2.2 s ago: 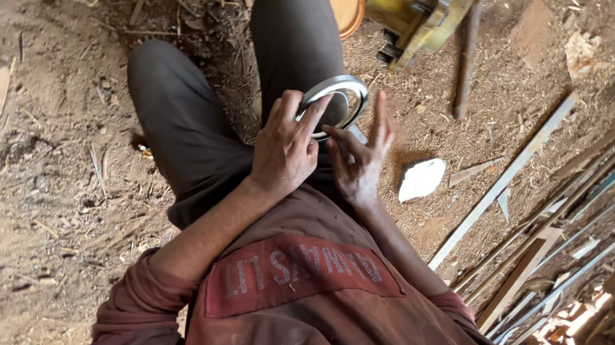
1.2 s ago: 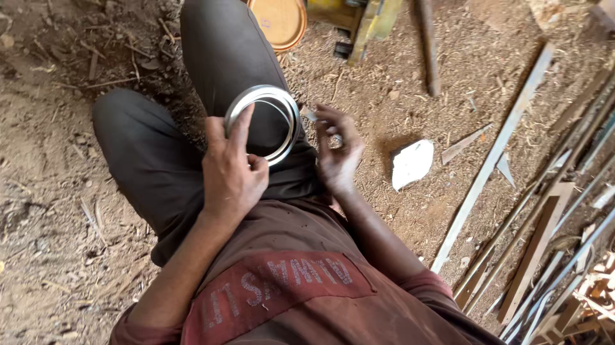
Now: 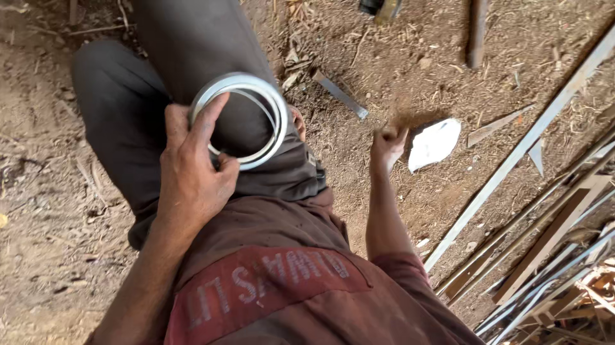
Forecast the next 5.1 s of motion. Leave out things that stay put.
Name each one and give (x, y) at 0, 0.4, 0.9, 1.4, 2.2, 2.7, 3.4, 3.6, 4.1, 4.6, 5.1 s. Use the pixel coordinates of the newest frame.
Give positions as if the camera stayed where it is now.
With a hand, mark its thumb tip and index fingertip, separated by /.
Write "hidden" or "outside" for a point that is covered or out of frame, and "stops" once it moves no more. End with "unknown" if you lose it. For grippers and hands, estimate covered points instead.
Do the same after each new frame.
round metal seal ring: (238, 121) (254, 103) (248, 97) (247, 97) (256, 96) (255, 96) (241, 99) (243, 107) (253, 115) (256, 115) (259, 115)
small thin metal pick: hidden (323, 119) (291, 114) (291, 110) (290, 104) (297, 100) (291, 77) (286, 96) (314, 56) (298, 53) (295, 54)
left hand: (222, 153)/(223, 91) (245, 137)/(236, 69) (244, 130)/(230, 69) (245, 132)/(230, 70) (249, 126)/(240, 74) (250, 129)/(242, 77) (233, 130)/(217, 69) (225, 125)/(225, 68) (236, 123)/(220, 70) (228, 91)/(217, 86) (238, 76)/(227, 75)
right hand: (381, 124)/(388, 122) (337, 121)/(340, 121) (295, 117)/(300, 120) (295, 116)/(300, 119) (295, 114)/(301, 116) (301, 110)/(306, 116) (302, 83)/(305, 84) (293, 93)/(298, 94) (320, 77)/(311, 68) (277, 88)/(279, 72) (294, 91)/(284, 74)

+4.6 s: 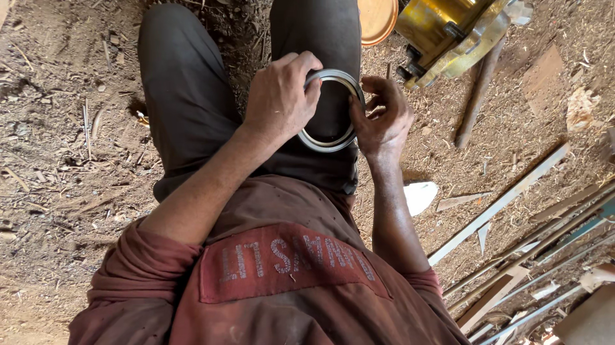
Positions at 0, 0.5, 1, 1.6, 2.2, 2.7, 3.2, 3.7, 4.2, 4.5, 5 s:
small thin metal pick: (388, 74) (381, 74) (379, 74) (404, 81) (351, 127) (345, 127) (345, 128) (333, 134) (315, 136) (314, 143) (318, 145)
left hand: (320, 80)/(312, 72) (330, 72)/(322, 67) (338, 88)/(346, 84) (337, 97)/(348, 101) (342, 104)/(351, 94) (342, 103)/(346, 97) (343, 101)/(349, 93) (339, 96)/(351, 94) (335, 87)/(352, 97) (323, 87)/(345, 97) (298, 96)/(337, 89)
right hand: (355, 95)/(365, 83) (365, 103)/(363, 86) (363, 111)/(367, 86) (406, 94)/(393, 86) (369, 123)/(360, 124) (358, 117)/(352, 120) (355, 121)/(350, 121) (342, 130)/(337, 130) (320, 132)/(320, 131) (320, 140)/(318, 137) (320, 148)/(325, 144)

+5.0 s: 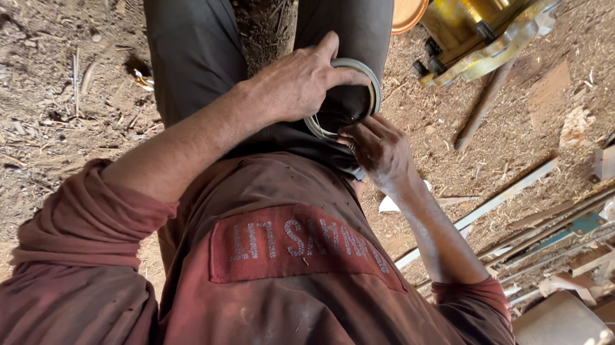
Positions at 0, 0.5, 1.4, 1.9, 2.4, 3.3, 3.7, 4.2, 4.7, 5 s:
round metal seal ring: (342, 100) (338, 100) (340, 102) (342, 101) (346, 100) (369, 95) (365, 96) (360, 99) (376, 78) (379, 89)
small thin metal pick: (337, 135) (333, 136) (324, 129) (318, 125) (329, 136) hidden hidden hidden hidden hidden
left hand: (324, 79)/(367, 78) (319, 82)/(363, 74) (313, 102)/(356, 78) (303, 116)/(357, 76) (307, 122)/(360, 75) (344, 60)/(380, 31) (338, 89)/(329, 67) (333, 89)/(329, 71) (344, 95)/(338, 75) (355, 101)/(353, 88)
right hand: (339, 139)/(344, 135) (339, 138)/(343, 134) (316, 123)/(324, 116) (328, 133)/(328, 127) (348, 135)/(335, 137) (331, 120)/(339, 111) (331, 123)/(336, 110) (437, 131)/(441, 117) (395, 124)/(415, 99) (367, 96)/(394, 78)

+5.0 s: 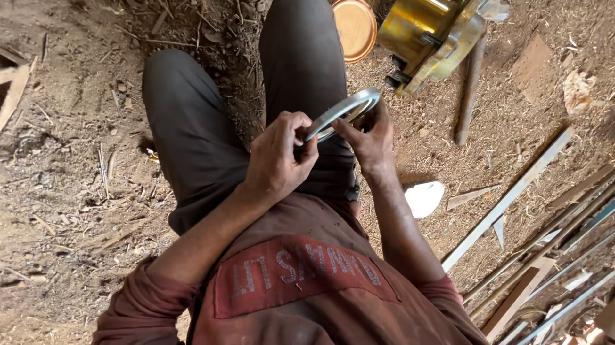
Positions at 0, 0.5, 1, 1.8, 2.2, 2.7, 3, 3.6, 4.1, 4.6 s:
round metal seal ring: (338, 116) (330, 104) (324, 111) (316, 142) (318, 148) (319, 144) stops
left hand: (316, 134)/(307, 125) (306, 122)/(290, 106) (305, 129)/(288, 105) (287, 139)/(289, 117) (297, 138)/(301, 119) (290, 136)/(297, 115) (296, 144)/(292, 145) (320, 172)/(333, 160) (321, 177)/(323, 163) (322, 171)/(322, 152)
right hand: (335, 123)/(357, 101) (339, 126)/(345, 101) (356, 108)/(355, 103) (348, 123)/(352, 125) (348, 132)/(347, 127) (351, 127)/(346, 131) (348, 124)/(345, 128) (341, 130)/(350, 127) (341, 132)/(353, 124) (345, 130)/(356, 123)

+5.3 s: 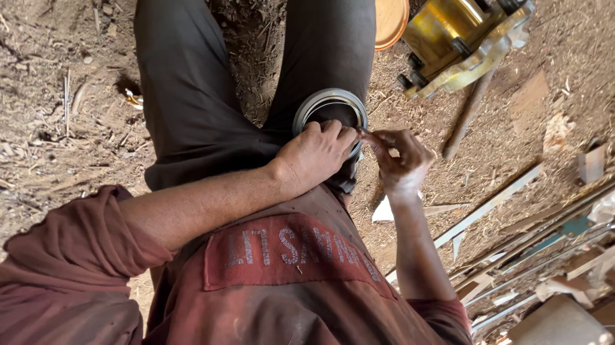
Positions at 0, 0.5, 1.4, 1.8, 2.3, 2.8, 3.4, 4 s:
small thin metal pick: (363, 134) (363, 122) (355, 111) (352, 103) hidden hidden (366, 108) (356, 116)
left hand: (324, 157)/(328, 139) (331, 152)/(339, 133) (327, 153)/(333, 135) (328, 154)/(332, 140) (326, 156)/(329, 136) (333, 151)/(336, 123) (327, 146)/(337, 128) (327, 143)/(347, 122)
right hand: (371, 131)/(373, 134) (370, 126)/(371, 125) (367, 108)/(363, 110) (358, 100)/(360, 99) (340, 92)/(340, 90) (318, 104)/(317, 98) (374, 104)/(375, 105) (362, 115)/(363, 120)

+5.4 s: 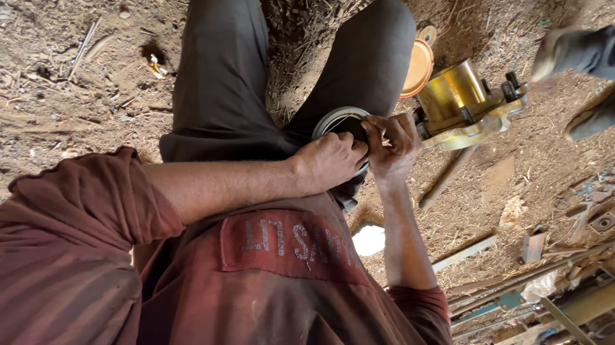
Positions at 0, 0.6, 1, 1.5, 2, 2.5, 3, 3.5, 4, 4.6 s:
round metal seal ring: (345, 141) (339, 146) (349, 150) (361, 153) (363, 148) (367, 148) (364, 149) (361, 126) (358, 131) (354, 131)
small thin metal pick: hidden hidden (498, 146) outside outside hidden hidden hidden hidden hidden
left hand: (336, 166)/(341, 155) (335, 168)/(348, 154) (344, 166)/(380, 157) (359, 172)/(396, 160) (369, 167)/(393, 157) (371, 166)/(392, 153) (366, 167)/(389, 152) (347, 149)/(383, 140) (351, 153)/(379, 136) (349, 152)/(372, 138)
right hand: (368, 119)/(372, 120) (355, 130)/(359, 122) (551, 145)/(517, 113) outside outside unknown

